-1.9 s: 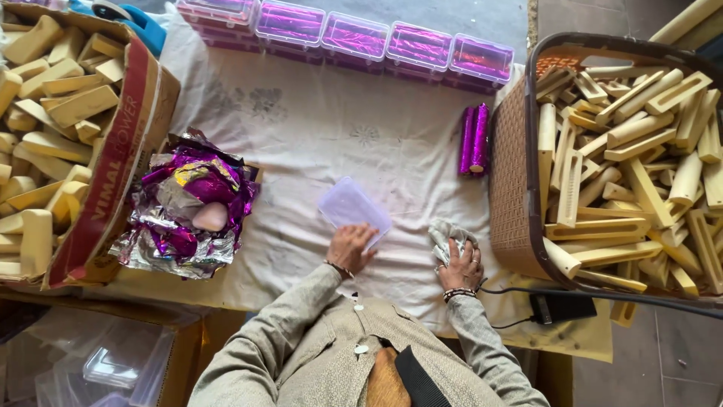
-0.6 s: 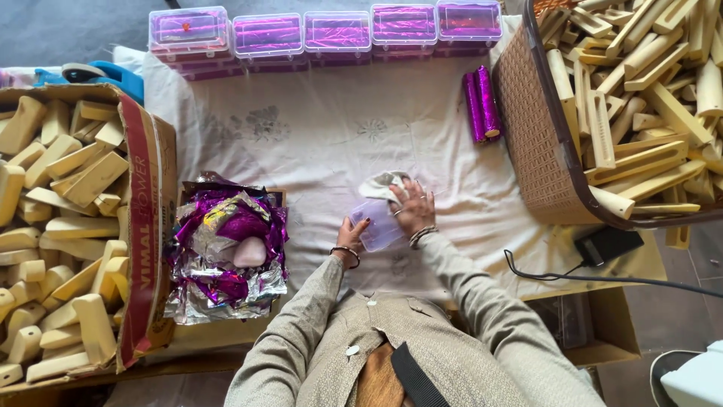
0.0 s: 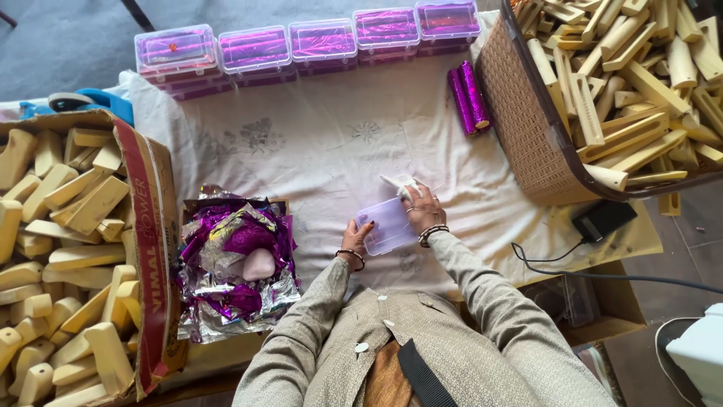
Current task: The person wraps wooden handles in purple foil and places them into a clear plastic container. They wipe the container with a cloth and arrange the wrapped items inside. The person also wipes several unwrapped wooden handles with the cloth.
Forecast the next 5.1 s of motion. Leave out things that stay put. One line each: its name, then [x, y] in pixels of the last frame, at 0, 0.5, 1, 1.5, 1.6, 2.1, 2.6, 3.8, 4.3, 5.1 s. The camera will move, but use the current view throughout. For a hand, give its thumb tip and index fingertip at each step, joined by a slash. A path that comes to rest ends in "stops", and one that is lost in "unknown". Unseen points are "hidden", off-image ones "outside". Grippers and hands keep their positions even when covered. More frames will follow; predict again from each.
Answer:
clear plastic container with hinged lid: [387, 226] [396, 206] [399, 204] [399, 203] [399, 202] [392, 213] [381, 220] [387, 204] [357, 179] [398, 209]
white wiping cloth: [402, 187] [450, 210] [359, 211] [364, 207] [365, 201] [422, 179] [411, 187] [419, 181] [397, 211] [366, 205]
left hand: [370, 222]/[368, 217] [372, 236]/[383, 214] [388, 246]/[367, 209] [389, 247]/[364, 208] [390, 246]/[362, 206] [380, 221]/[356, 206] [353, 205]/[352, 203] [370, 217]/[363, 193] [366, 199]/[340, 188] [375, 235]/[360, 214]
right hand: [405, 202]/[408, 185] [444, 224]/[451, 211] [368, 230]/[365, 210] [373, 225]/[363, 202] [370, 221]/[369, 196] [421, 184]/[427, 182] [423, 195]/[411, 189] [427, 179]/[413, 179] [407, 212]/[403, 218] [373, 223]/[367, 202]

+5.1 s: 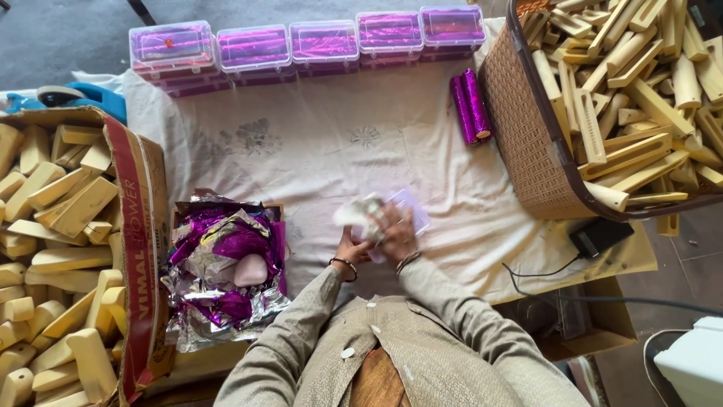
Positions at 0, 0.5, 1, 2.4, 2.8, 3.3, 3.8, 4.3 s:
clear plastic container with hinged lid: [395, 219] [396, 222] [378, 233] [390, 227] [393, 216] [389, 219] [380, 223] [383, 214]
white wiping cloth: [364, 216] [362, 224] [412, 206] [415, 201] [361, 219] [375, 213] [404, 191] [422, 191]
left hand: [372, 245]/[357, 223] [373, 245]/[356, 220] [355, 223]/[347, 213] [361, 219]/[354, 207] [369, 229]/[365, 223] [370, 234]/[362, 223] [359, 221]/[338, 205] [353, 214]/[338, 201]
right hand: [370, 234]/[365, 213] [368, 242]/[362, 222] [415, 217]/[412, 211] [416, 218]/[421, 209] [363, 238]/[362, 212] [382, 229]/[376, 208] [408, 203]/[406, 192] [425, 194]/[413, 192]

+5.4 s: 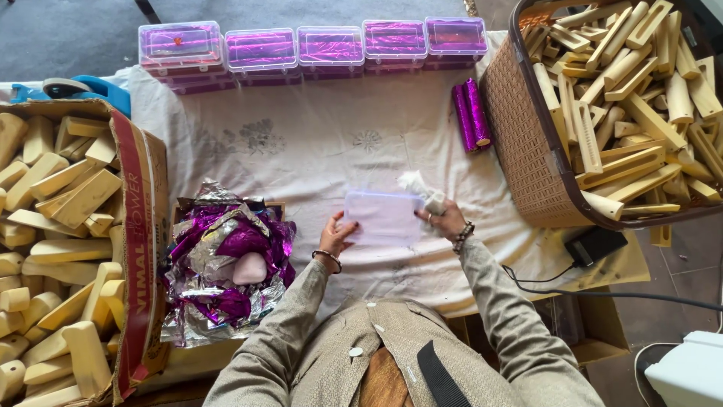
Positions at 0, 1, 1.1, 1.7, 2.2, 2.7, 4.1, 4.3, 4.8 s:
clear plastic container with hinged lid: [383, 219] [386, 219] [382, 224] [383, 216] [400, 236] [374, 239] [381, 234] [383, 233] [375, 212]
white wiping cloth: [423, 192] [358, 230] [377, 214] [487, 209] stops
left hand: [352, 223]/[339, 210] [366, 245]/[363, 238] [366, 243]/[364, 237] [371, 239]/[365, 231] [360, 228]/[378, 219] [377, 229]/[347, 212] [358, 240]/[357, 215] [346, 231]/[328, 215] [350, 237]/[331, 219]
right hand: [417, 213]/[424, 202] [365, 243]/[358, 225] [379, 235]/[374, 214] [436, 215]/[466, 196] [421, 221]/[406, 220] [389, 253]/[390, 234] [419, 231]/[410, 233] [418, 224]/[412, 224] [432, 204]/[433, 197]

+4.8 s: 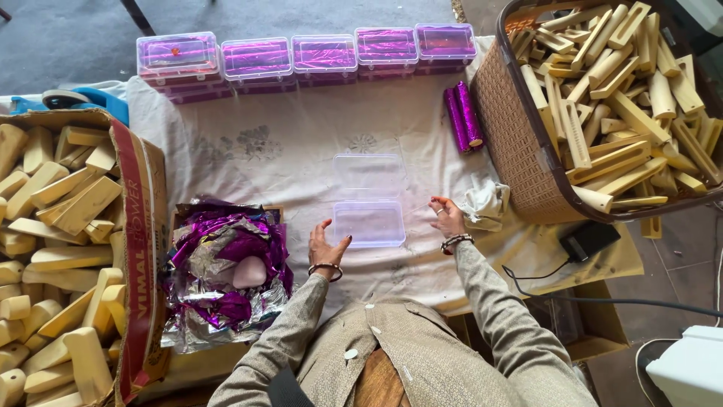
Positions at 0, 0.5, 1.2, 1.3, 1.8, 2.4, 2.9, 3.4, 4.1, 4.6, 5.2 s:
white wiping cloth: [481, 203] [481, 203] [481, 203] [481, 203] [481, 203] [490, 208] [499, 202] stops
purple foil-wrapped handle: [469, 114] [469, 114] [469, 114] [469, 114] [469, 114] [469, 114] [469, 114] [468, 112] [433, 162] [432, 172] [427, 172]
left hand: [349, 238]/[330, 220] [386, 243]/[390, 237] [391, 241]/[398, 241] [393, 242]/[401, 241] [405, 239]/[410, 237] [374, 241]/[368, 231] [371, 240]/[368, 229] [374, 242]/[375, 229] [376, 239]/[378, 228] [378, 239]/[378, 228] [365, 229]/[360, 215]
right hand: [430, 203]/[431, 196] [411, 219]/[380, 221] [430, 217]/[397, 217] [431, 218]/[397, 219] [444, 207]/[409, 208] [459, 222]/[460, 205] [461, 185]/[466, 178] [462, 138]/[477, 124] [452, 180]/[456, 163] [455, 187]/[452, 176] [449, 190]/[445, 183]

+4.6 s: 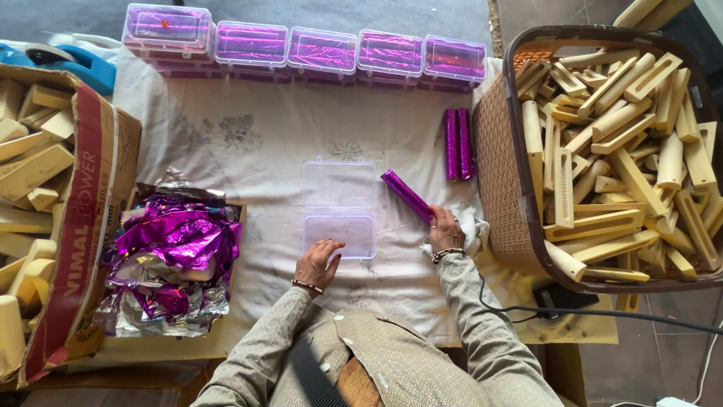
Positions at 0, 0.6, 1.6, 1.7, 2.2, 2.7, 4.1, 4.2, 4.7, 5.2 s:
purple foil-wrapped handle: [409, 198] [405, 197] [341, 240] [341, 244] [337, 247] stops
purple foil-wrapped handle: [451, 145] [451, 145] [451, 145] [451, 145] [451, 145] [451, 145] [449, 145] [442, 154] [405, 203] [408, 202]
left hand: [338, 256]/[341, 245] [326, 244]/[324, 228] [324, 239]/[319, 231] [325, 249]/[322, 236] [317, 253]/[316, 240] [314, 249]/[316, 242] [308, 254]/[291, 228] [309, 254]/[292, 228] [309, 253]/[291, 227] [296, 240]/[279, 221]
right hand: [430, 218]/[429, 205] [424, 219]/[424, 211] [371, 250]/[365, 231] [370, 253]/[365, 236] [359, 249]/[359, 239] [359, 256]/[359, 252] [446, 175]/[459, 165] [443, 182]/[454, 172] [420, 230]/[421, 213] [418, 228]/[423, 214]

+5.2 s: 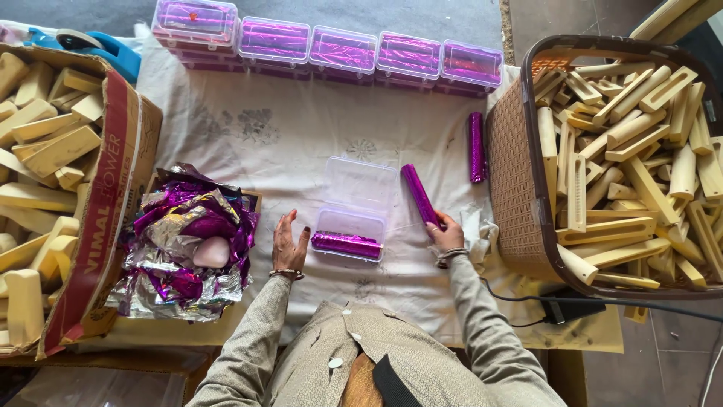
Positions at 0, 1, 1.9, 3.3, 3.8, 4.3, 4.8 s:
clear plastic container with hinged lid: [350, 226] [350, 226] [350, 226] [337, 216] stops
purple foil-wrapped handle: [420, 197] [377, 241] [338, 220] stops
left hand: [310, 228]/[293, 209] [349, 250]/[340, 203] [324, 234]/[318, 221] [316, 232]/[299, 209] stops
right hand: [429, 223]/[434, 210] [418, 243]/[400, 242] [365, 214]/[364, 200] [363, 209]/[372, 195] [372, 210]/[376, 205] [372, 211]/[379, 204] [371, 214]/[374, 207]

